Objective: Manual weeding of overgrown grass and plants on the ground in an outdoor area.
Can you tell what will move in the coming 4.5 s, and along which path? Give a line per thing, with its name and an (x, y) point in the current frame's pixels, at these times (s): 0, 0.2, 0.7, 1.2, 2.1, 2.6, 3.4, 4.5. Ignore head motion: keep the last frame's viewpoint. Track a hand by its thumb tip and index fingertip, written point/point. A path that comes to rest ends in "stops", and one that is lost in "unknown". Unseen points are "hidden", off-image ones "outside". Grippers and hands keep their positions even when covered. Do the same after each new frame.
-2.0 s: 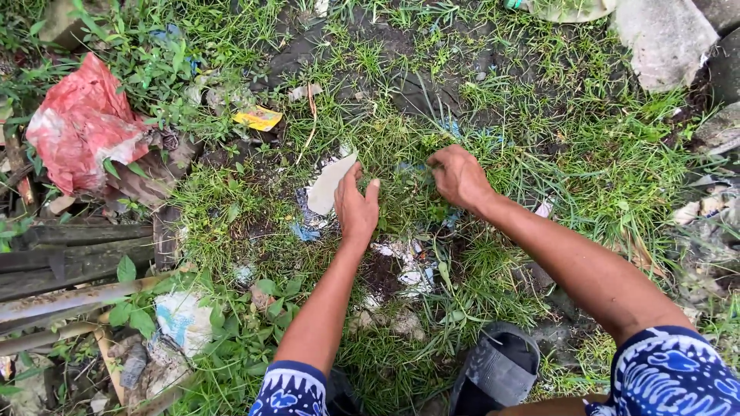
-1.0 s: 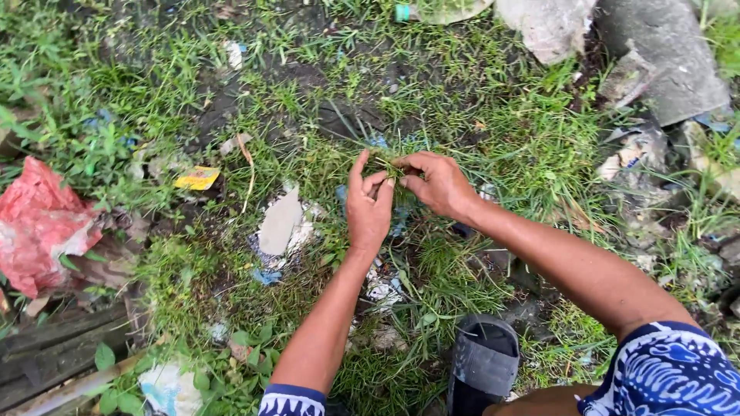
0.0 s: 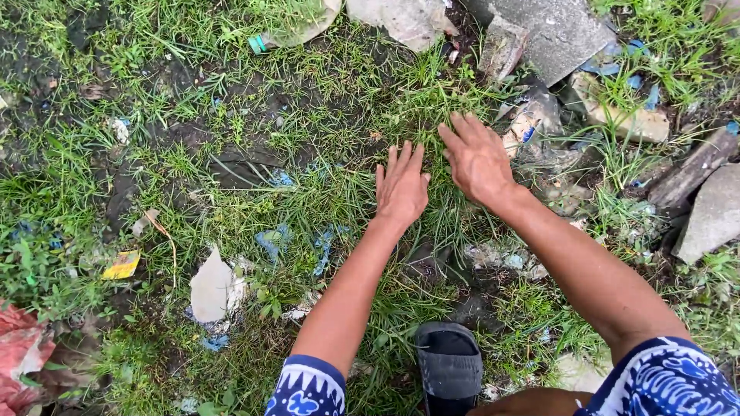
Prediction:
clump of green grass: hidden hidden hidden hidden (242, 227) (256, 274) (271, 267) (430, 152)
left hand: (424, 172)/(418, 143) (424, 184)/(419, 153) (358, 204)/(352, 180) (255, 240)/(248, 222) (239, 242)/(221, 213) (248, 271)/(225, 249) (271, 278)/(266, 264) (419, 168)/(419, 148)
right hand: (450, 150)/(445, 126) (444, 158)/(439, 129) (366, 189)/(353, 175) (280, 229)/(260, 224) (266, 233)/(256, 225) (261, 253)/(251, 242) (287, 256)/(289, 257) (436, 157)/(432, 147)

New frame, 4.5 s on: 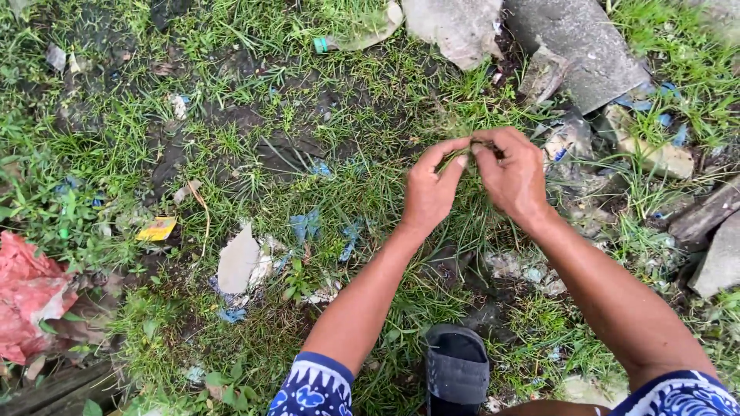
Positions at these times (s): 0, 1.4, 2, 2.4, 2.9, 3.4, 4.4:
tuft of leafy weeds: hidden hidden (326, 248) (325, 245) (316, 236) (334, 212) (476, 117)
left hand: (458, 159)/(461, 140) (350, 214)/(352, 199) (327, 264)/(306, 234) (325, 265)/(313, 239) (311, 244)/(309, 236) (334, 217)/(330, 206) (465, 171)/(462, 141)
right hand: (476, 149)/(472, 140) (386, 203)/(378, 193) (337, 245)/(317, 229) (325, 233)/(312, 226) (323, 233)/(318, 230) (344, 213)/(338, 205) (486, 153)/(484, 131)

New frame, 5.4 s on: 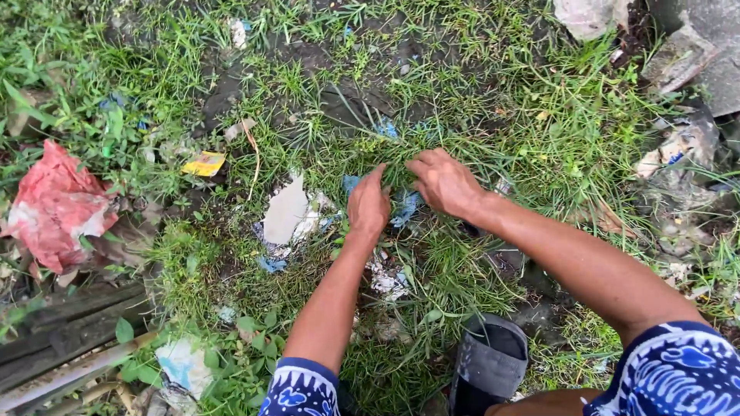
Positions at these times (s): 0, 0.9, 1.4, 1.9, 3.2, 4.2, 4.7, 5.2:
bunch of weeds with pink plastic scrap: hidden hidden (333, 249) (350, 255) (324, 225) outside (645, 65) (615, 116)
left hand: (386, 192)/(380, 165) (376, 223)/(363, 190) (336, 217)/(335, 206) (346, 238)/(350, 228) (342, 220)/(343, 200) (640, 115)/(650, 70) (588, 127)/(590, 82) (570, 148)/(575, 112)
right hand: (417, 184)/(408, 162) (404, 196)/(391, 189) (374, 227)/(357, 206) (395, 220)/(381, 221) (356, 218)/(339, 206) (709, 88)/(711, 62) (600, 116)/(622, 77) (574, 144)/(598, 112)

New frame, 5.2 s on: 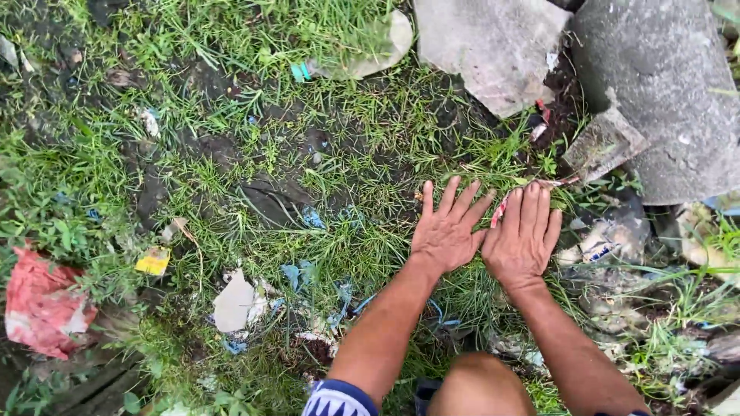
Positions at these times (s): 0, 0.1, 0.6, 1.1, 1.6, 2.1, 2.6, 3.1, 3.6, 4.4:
grass tuft with pale stem: hidden hidden hidden hidden hidden hidden (358, 241) (362, 253) (365, 260) (356, 302)
left hand: (489, 231)/(493, 191) (490, 237)/(492, 196) (342, 235)/(359, 213) (332, 231)/(341, 226) (338, 245)/(343, 236) (380, 233)/(380, 231) (366, 239)/(364, 243) (313, 244)/(326, 230) (331, 229)/(338, 218) (326, 224)/(334, 210)
right hand: (496, 224)/(518, 192) (496, 226)/(517, 196) (523, 237)/(548, 201) (372, 257)/(393, 275) (389, 267)/(396, 276) (376, 265)/(382, 262) (354, 228)/(357, 244) (366, 238)/(359, 239) (370, 258)/(362, 261) (362, 322)/(359, 320)

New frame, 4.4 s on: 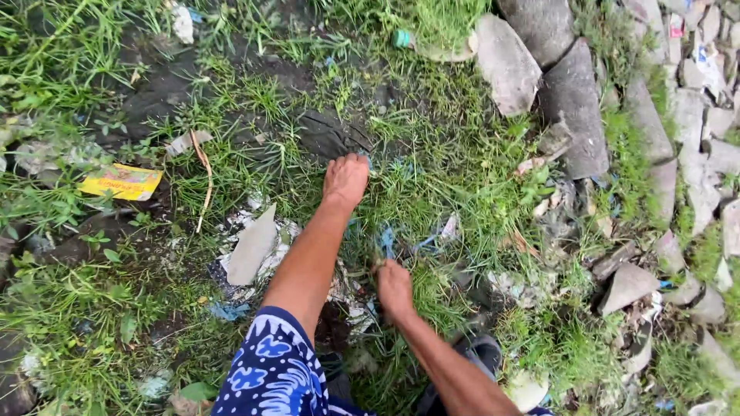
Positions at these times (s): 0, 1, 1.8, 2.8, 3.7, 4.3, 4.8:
grass tuft with pale stem: (378, 257) (399, 212) (547, 186) hidden hidden hidden hidden
left hand: (358, 185)/(363, 175) (373, 202)/(369, 197) (513, 195)/(501, 199) (502, 222)/(505, 183) (474, 181)/(498, 169) (481, 189)/(497, 169) (410, 174)/(406, 162)
right hand: (388, 271)/(379, 273) (398, 222)/(390, 220) (553, 198)/(548, 194) (512, 198)/(516, 175) (488, 213)/(499, 187) (480, 218)/(485, 198) (472, 201)/(464, 193)

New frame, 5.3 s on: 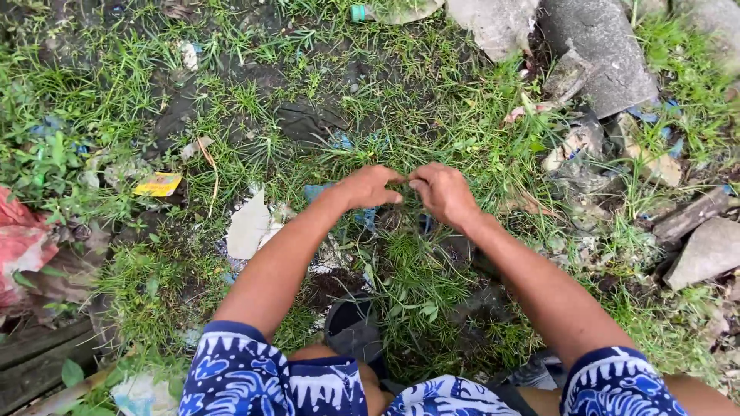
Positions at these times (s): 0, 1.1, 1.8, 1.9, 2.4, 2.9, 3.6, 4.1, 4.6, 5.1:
small pinch of grass blades: hidden hidden hidden hidden hidden (394, 188) (472, 149) (522, 121) (530, 118) (550, 115)
left hand: (398, 202)/(404, 179) (365, 171)/(361, 169) (381, 182)/(374, 194) (378, 176)/(374, 190) (379, 186)/(379, 189) (388, 184)/(385, 199) (461, 145)/(455, 157) (505, 131)/(513, 127) (506, 141)/(509, 134) (509, 133)/(503, 132)
right hand: (413, 182)/(413, 179) (391, 173)/(393, 172) (405, 190)/(408, 198) (402, 206)/(402, 215) (395, 176)/(406, 175) (400, 185)/(402, 187) (482, 158)/(478, 154) (544, 133)/(528, 118) (552, 126)/(540, 117) (561, 126)/(558, 114)

